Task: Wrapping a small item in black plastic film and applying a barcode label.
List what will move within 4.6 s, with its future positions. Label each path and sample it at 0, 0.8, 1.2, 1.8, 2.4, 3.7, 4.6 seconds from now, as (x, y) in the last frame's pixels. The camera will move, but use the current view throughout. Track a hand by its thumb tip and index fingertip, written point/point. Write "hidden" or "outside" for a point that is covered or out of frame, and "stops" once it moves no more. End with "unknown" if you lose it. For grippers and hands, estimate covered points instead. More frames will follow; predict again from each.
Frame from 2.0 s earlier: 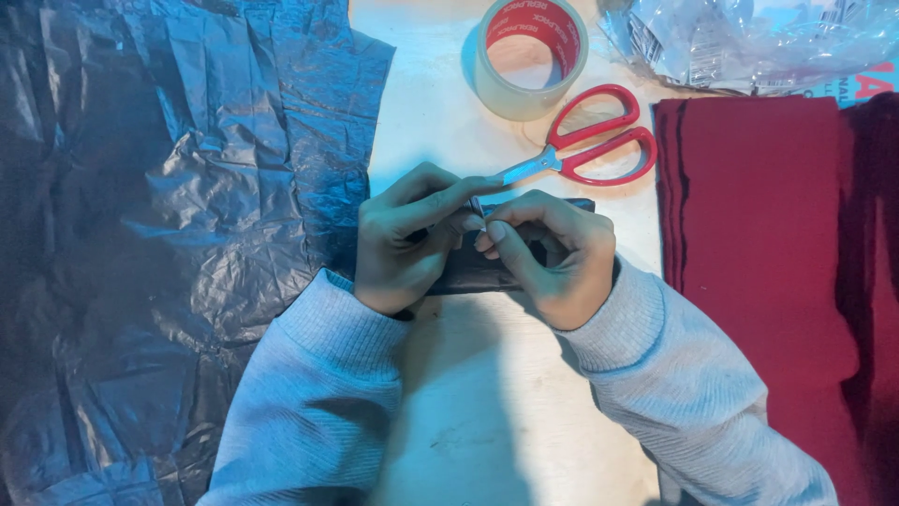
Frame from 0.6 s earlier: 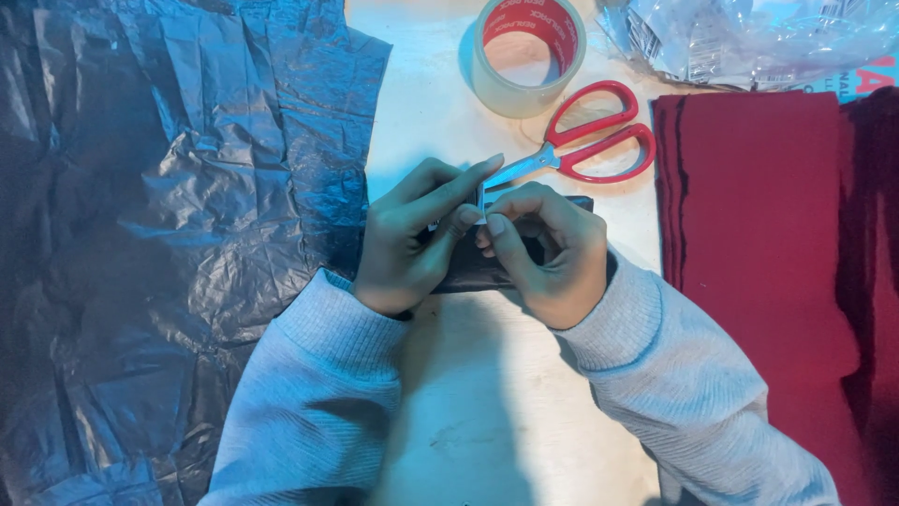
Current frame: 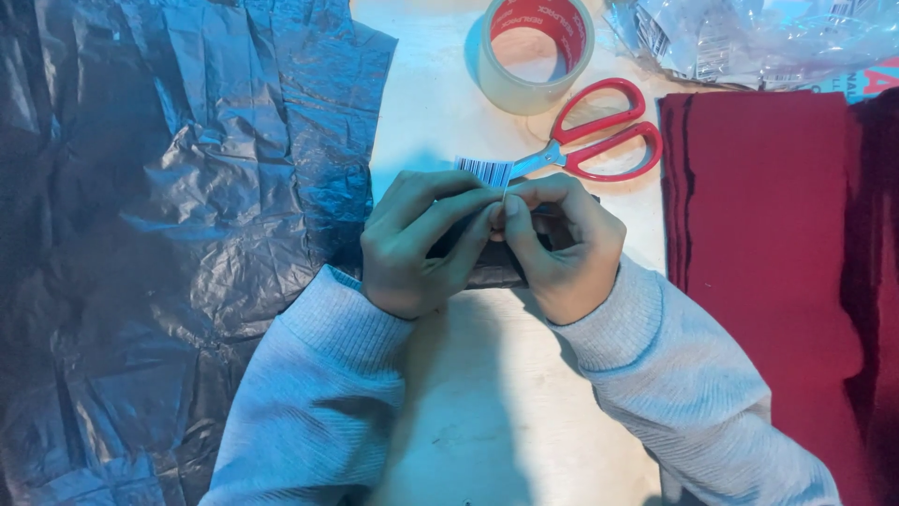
white label backing paper: hidden hidden hidden hidden hidden (499, 196) (534, 174)
left hand: (493, 203)/(496, 195) (498, 201)/(493, 194) (499, 195)/(491, 190) (500, 198)/(495, 194) (501, 193)/(492, 193) (496, 196)/(495, 187) (432, 163)/(441, 163)
right hand: (511, 198)/(510, 200) (506, 199)/(502, 196) (511, 198)/(501, 195) (511, 203)/(513, 200) (511, 200)/(512, 202) (509, 194)/(504, 199) (569, 187)/(553, 197)

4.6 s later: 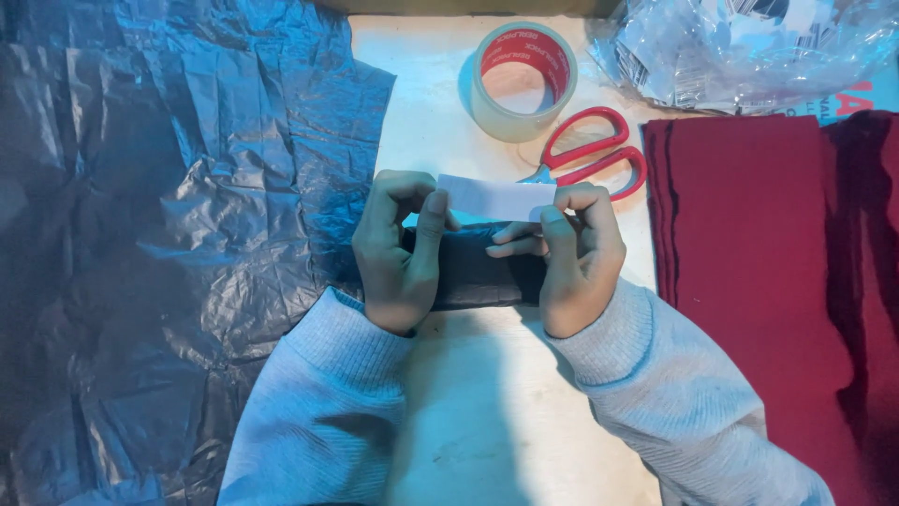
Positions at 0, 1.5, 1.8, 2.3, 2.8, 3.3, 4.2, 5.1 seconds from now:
small package wrapped in black plastic: (480, 267) (480, 267) (480, 267) (480, 267) (480, 267) (480, 267) (493, 265) (502, 207)
white barcode label: (468, 197) (445, 177) (474, 175) (504, 243) (518, 225) (494, 258) (524, 210) (520, 231)
left hand: (429, 193)/(437, 192) (424, 185)/(430, 191) (452, 188)/(456, 179) (468, 224)/(475, 229) (445, 235)/(474, 193) (494, 242)/(495, 232) (488, 267)/(465, 225) (481, 225)/(446, 165)
right hand: (558, 213)/(544, 221) (784, 19)/outside (565, 153)/(529, 193) (519, 217)/(510, 229) (520, 215)/(535, 215) (484, 253)/(490, 238) (530, 203)/(534, 186) (519, 216)/(543, 197)

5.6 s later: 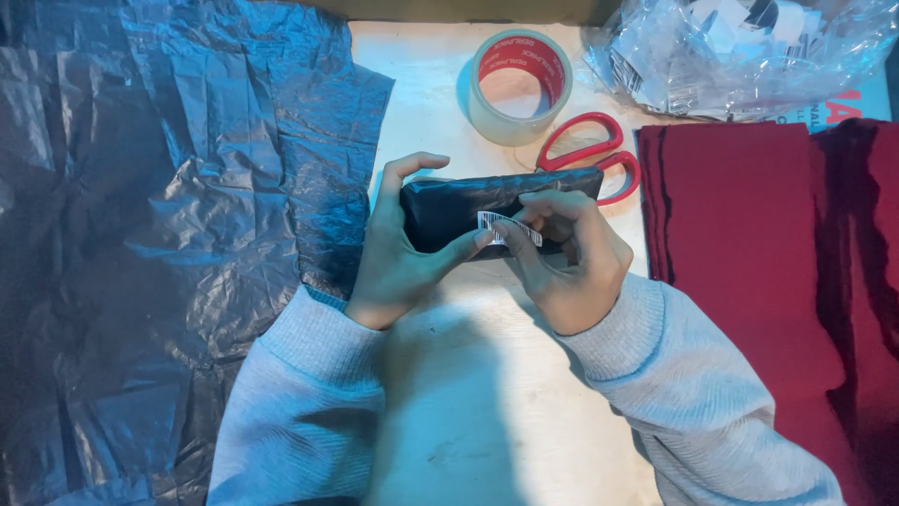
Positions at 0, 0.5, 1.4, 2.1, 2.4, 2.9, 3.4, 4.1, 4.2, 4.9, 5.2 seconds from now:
left hand: (479, 235)/(436, 156) (479, 229)/(434, 154) (459, 217)/(428, 154) (467, 224)/(433, 154) (468, 221)/(429, 151) (473, 237)/(437, 158) (462, 227)/(434, 157) (460, 221)/(422, 154) (461, 223)/(423, 154) (471, 222)/(417, 150) (477, 228)/(419, 156)
right hand: (509, 220)/(530, 203) (506, 218)/(525, 202) (511, 218)/(530, 206) (506, 217)/(524, 205) (504, 219)/(523, 206) (503, 219)/(525, 206) (505, 219)/(525, 204) (509, 216)/(529, 202) (514, 211)/(535, 196) (513, 215)/(543, 178) (509, 214)/(543, 175)

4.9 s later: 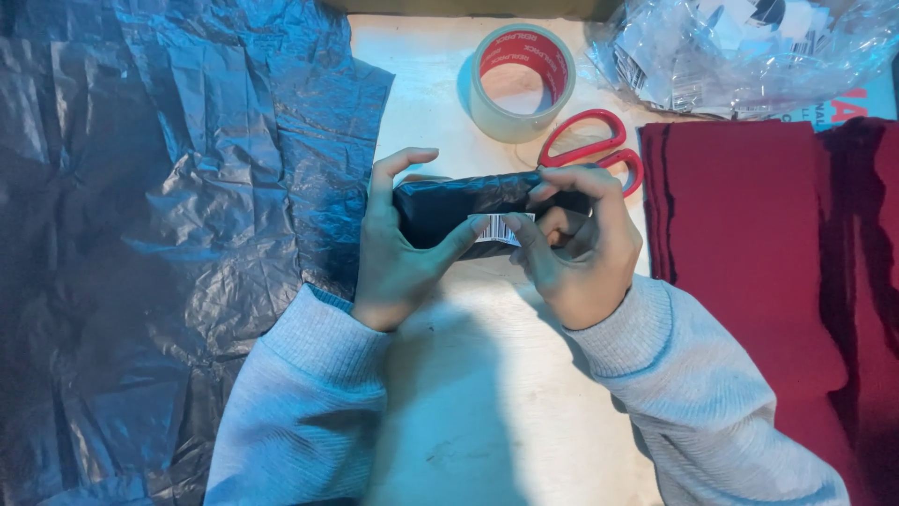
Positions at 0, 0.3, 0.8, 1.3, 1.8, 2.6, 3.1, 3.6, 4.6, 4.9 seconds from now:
white barcode label: (501, 229) (500, 228) (497, 225) (492, 220) (486, 211) (483, 210) (479, 211) (487, 214) (484, 219) (488, 222)
left hand: (476, 221)/(421, 147) (481, 226)/(423, 153) (479, 222)/(427, 152) (472, 214)/(415, 148) (477, 230)/(405, 122) (462, 227)/(397, 119) (471, 223)/(399, 118) (480, 230)/(408, 127) (471, 221)/(411, 131) (475, 217)/(416, 139)
right hand: (518, 213)/(549, 177) (514, 212)/(549, 173) (513, 198)/(552, 165) (510, 219)/(598, 132) (503, 219)/(579, 129) (518, 213)/(567, 126) (501, 218)/(564, 126) (493, 220)/(563, 128) (525, 214)/(555, 140) (504, 205)/(555, 144)

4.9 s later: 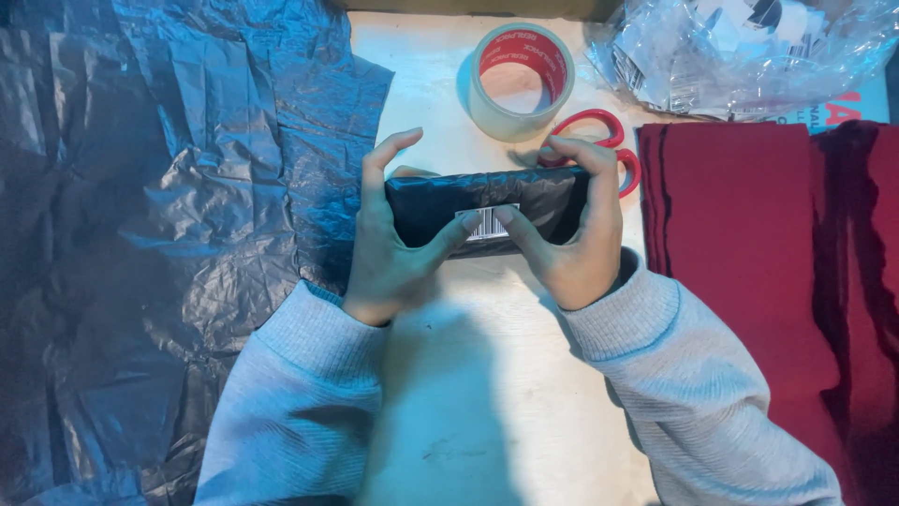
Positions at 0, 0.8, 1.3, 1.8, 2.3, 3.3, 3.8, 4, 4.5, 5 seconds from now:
small package wrapped in black plastic: (486, 207) (484, 210) (492, 211) (489, 209) (472, 176) (477, 210) (475, 210) (476, 214) stops
white barcode label: (487, 222) (483, 227) (495, 228) (490, 225) (473, 186) (483, 222) (479, 223) stops
left hand: (475, 216)/(417, 138) (465, 214)/(417, 137) (478, 222)/(433, 143) (468, 222)/(422, 138) (464, 224)/(397, 143) (476, 240)/(411, 115) (485, 243)/(409, 115) (485, 245)/(411, 117) (485, 238)/(411, 117) (476, 225)/(411, 121)
right hand: (503, 205)/(555, 145) (519, 207)/(551, 150) (502, 209)/(562, 149) (527, 205)/(557, 148) (506, 211)/(540, 161) (494, 245)/(514, 149) (495, 244)/(512, 150) (480, 255)/(513, 153) (493, 236)/(513, 154) (496, 232)/(515, 159)

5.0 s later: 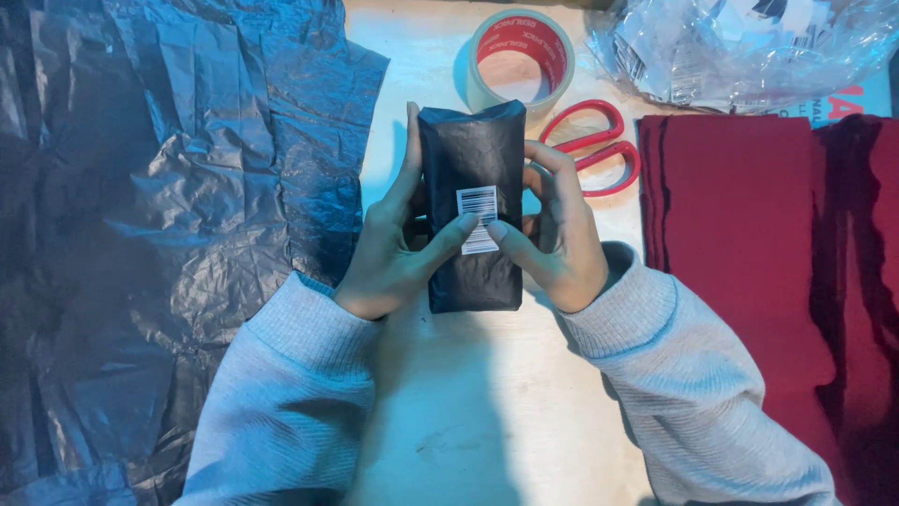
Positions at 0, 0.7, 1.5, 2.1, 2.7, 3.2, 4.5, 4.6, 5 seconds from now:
small package wrapped in black plastic: (473, 208) (479, 239) (480, 294) (483, 303) (481, 307) (483, 307) (482, 301) (482, 301) (482, 293)
white barcode label: (478, 219) (486, 250) (483, 303) (487, 313) (485, 317) (489, 316) (487, 310) (486, 311) (488, 303)
left hand: (472, 215)/(406, 107) (458, 217)/(449, 139) (461, 202)/(475, 200) (459, 204)/(463, 234) (465, 206)/(462, 247) (435, 187)/(444, 247) (472, 216)/(468, 230) (473, 217)/(469, 231) (462, 206)/(467, 221)
right hand: (493, 222)/(513, 148) (499, 212)/(515, 169) (505, 207)/(483, 192) (495, 209)/(496, 215) (488, 209)/(483, 214) (505, 201)/(497, 223) (488, 212)/(489, 217) (487, 213)/(492, 221) (492, 206)/(492, 216)

